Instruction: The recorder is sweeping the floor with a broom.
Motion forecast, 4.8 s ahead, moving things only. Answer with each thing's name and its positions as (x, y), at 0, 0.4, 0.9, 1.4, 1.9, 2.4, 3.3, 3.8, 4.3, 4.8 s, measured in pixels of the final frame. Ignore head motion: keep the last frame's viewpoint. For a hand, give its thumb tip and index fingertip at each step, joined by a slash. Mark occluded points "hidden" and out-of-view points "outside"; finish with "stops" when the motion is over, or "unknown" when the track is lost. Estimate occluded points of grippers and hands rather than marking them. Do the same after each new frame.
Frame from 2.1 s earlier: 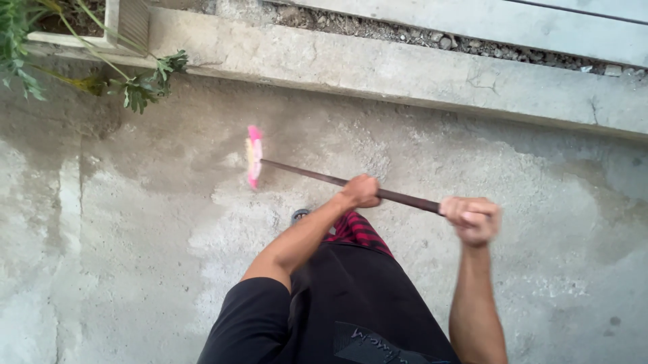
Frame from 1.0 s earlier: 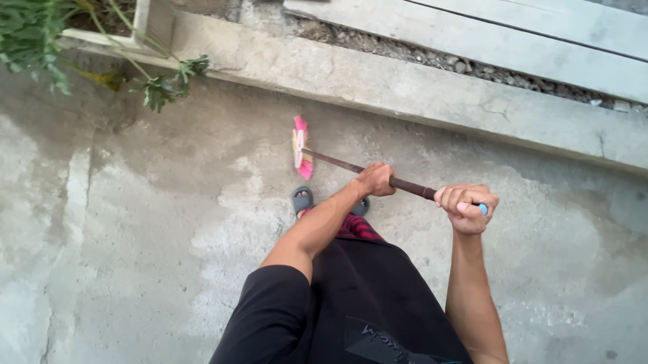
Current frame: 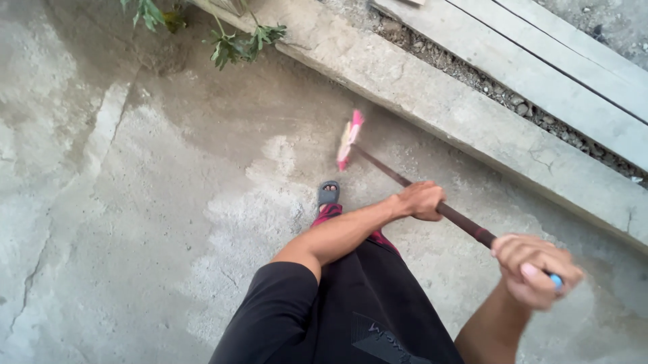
pink broom with brown handle: (400, 179) (315, 169) (331, 179) (285, 241) (278, 344) outside outside outside outside outside
left hand: (438, 214)/(433, 209) (354, 188)/(352, 186) (384, 199)/(381, 196) (343, 215)/(342, 216) (309, 274)/(308, 277) (277, 348)/(282, 347) outside outside outside outside
right hand: (527, 270)/(529, 278) (428, 209)/(430, 220) (482, 245)/(486, 244) (422, 220)/(429, 220) (324, 294)/(332, 279) outside outside outside outside outside

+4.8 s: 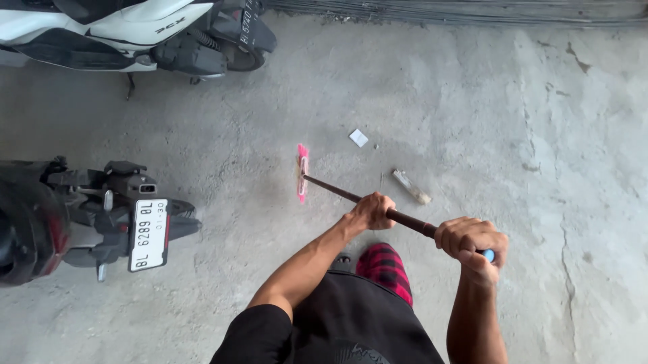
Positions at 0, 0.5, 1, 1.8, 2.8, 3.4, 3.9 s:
pink broom with brown handle: (351, 196) (380, 78) outside outside outside outside outside
left hand: (388, 212)/(382, 214) (413, 103)/(407, 108) (407, 24)/(403, 27) outside outside outside outside
right hand: (464, 256)/(475, 258) (505, 58)/(513, 64) outside outside outside outside outside

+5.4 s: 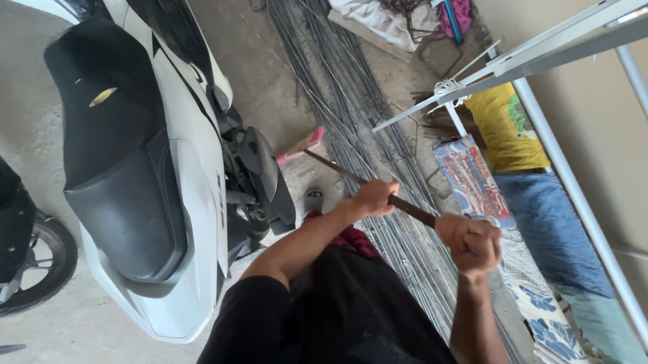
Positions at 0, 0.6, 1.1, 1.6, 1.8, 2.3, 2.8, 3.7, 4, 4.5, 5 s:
pink broom with brown handle: (353, 177) (336, 156) (359, 190) (346, 184) (365, 192) (316, 126) (330, 146) (341, 176) (336, 180) (344, 203) (376, 299)
left hand: (392, 206)/(391, 197) (372, 186)/(370, 178) (404, 222)/(401, 212) (391, 201)/(389, 197) (409, 208)/(406, 205) (358, 147)/(355, 140) (369, 176)/(370, 165) (381, 211)/(380, 203) (381, 224)/(377, 210) (370, 225)/(371, 222) (401, 315)/(400, 309)
right hand: (472, 236)/(464, 249) (420, 228)/(416, 233) (497, 288)/(498, 289) (458, 255)/(459, 254) (489, 268)/(483, 270) (418, 186)/(403, 179) (428, 194)/(423, 210) (449, 255)/(441, 266) (457, 307)/(451, 309) (428, 298)/(418, 304) outside

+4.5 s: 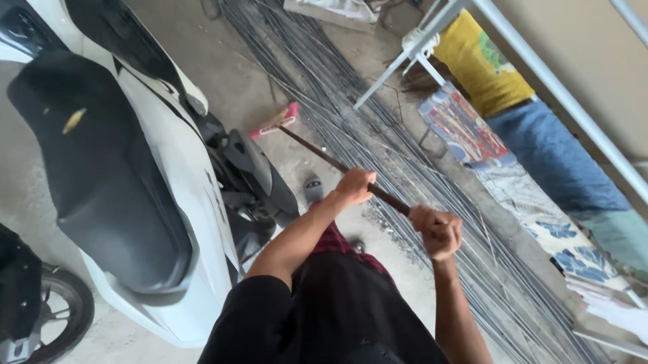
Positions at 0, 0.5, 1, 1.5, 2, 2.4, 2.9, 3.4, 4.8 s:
pink broom with brown handle: (337, 165) (390, 246) (353, 217) (380, 275) (327, 214) (359, 255) (345, 242) (362, 261) (394, 331)
left hand: (370, 187)/(371, 182) (421, 263)/(418, 257) (377, 233)/(378, 223) (400, 302)/(404, 294) (350, 238)/(350, 231) (378, 284)/(377, 283) (368, 277)/(369, 268) (379, 291)/(381, 287) outside
right hand: (440, 227)/(432, 237) outside (435, 304)/(424, 308) outside (401, 319)/(390, 321) outside outside outside outside

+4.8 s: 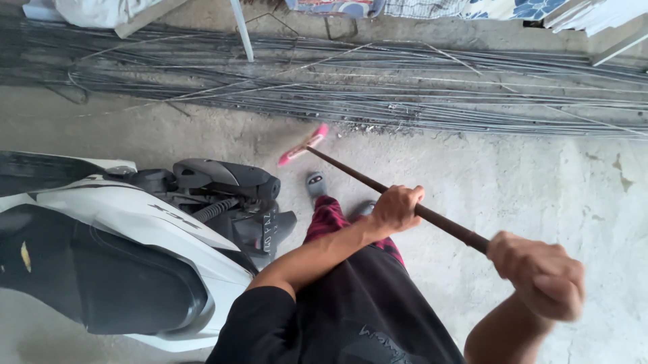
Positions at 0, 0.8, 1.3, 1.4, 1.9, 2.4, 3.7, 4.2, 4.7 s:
pink broom with brown handle: (372, 183) (269, 155) (341, 165) (339, 166) (281, 153) (367, 167) (453, 231) (393, 206) (442, 216)
left hand: (417, 210)/(417, 203) (309, 162)/(307, 159) (387, 186)/(386, 179) (390, 189)/(388, 180) (324, 165)/(322, 163) (407, 195)/(409, 192) (468, 256)/(472, 253) (416, 223)/(414, 223) (456, 243)/(456, 244)
right hand: (547, 275)/(537, 289) (353, 184)/(354, 193) (470, 242)/(471, 249) (496, 248)/(491, 258) (372, 189)/(380, 194) (478, 247)/(479, 257) (577, 359)/outside (521, 298)/(512, 304) (551, 326)/(537, 331)

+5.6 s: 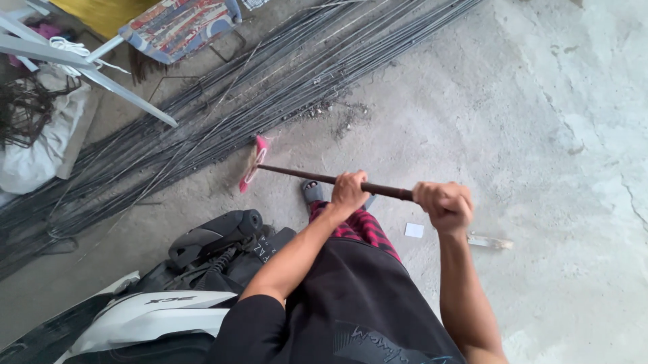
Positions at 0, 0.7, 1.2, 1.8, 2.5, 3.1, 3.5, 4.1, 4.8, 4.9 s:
pink broom with brown handle: (323, 178) (406, 154) (344, 169) (404, 145) (365, 170) (418, 134) (407, 155) (412, 141) (395, 161) (384, 164)
left hand: (366, 183)/(365, 182) (438, 179)/(441, 178) (384, 178)/(383, 182) (433, 172)/(433, 174) (403, 186)/(405, 186) (448, 165)/(448, 165) (442, 176)/(443, 181) (443, 155)/(447, 152) (425, 172)/(430, 169) (412, 170)/(416, 169)
right hand: (447, 203)/(447, 211) (497, 257)/(493, 256) (475, 217)/(473, 225) (497, 223)/(497, 226) (501, 234)/(497, 242) (508, 217)/(509, 217) (579, 231)/(569, 239) (540, 193)/(537, 198) (551, 209)/(545, 212) (522, 198)/(521, 199)

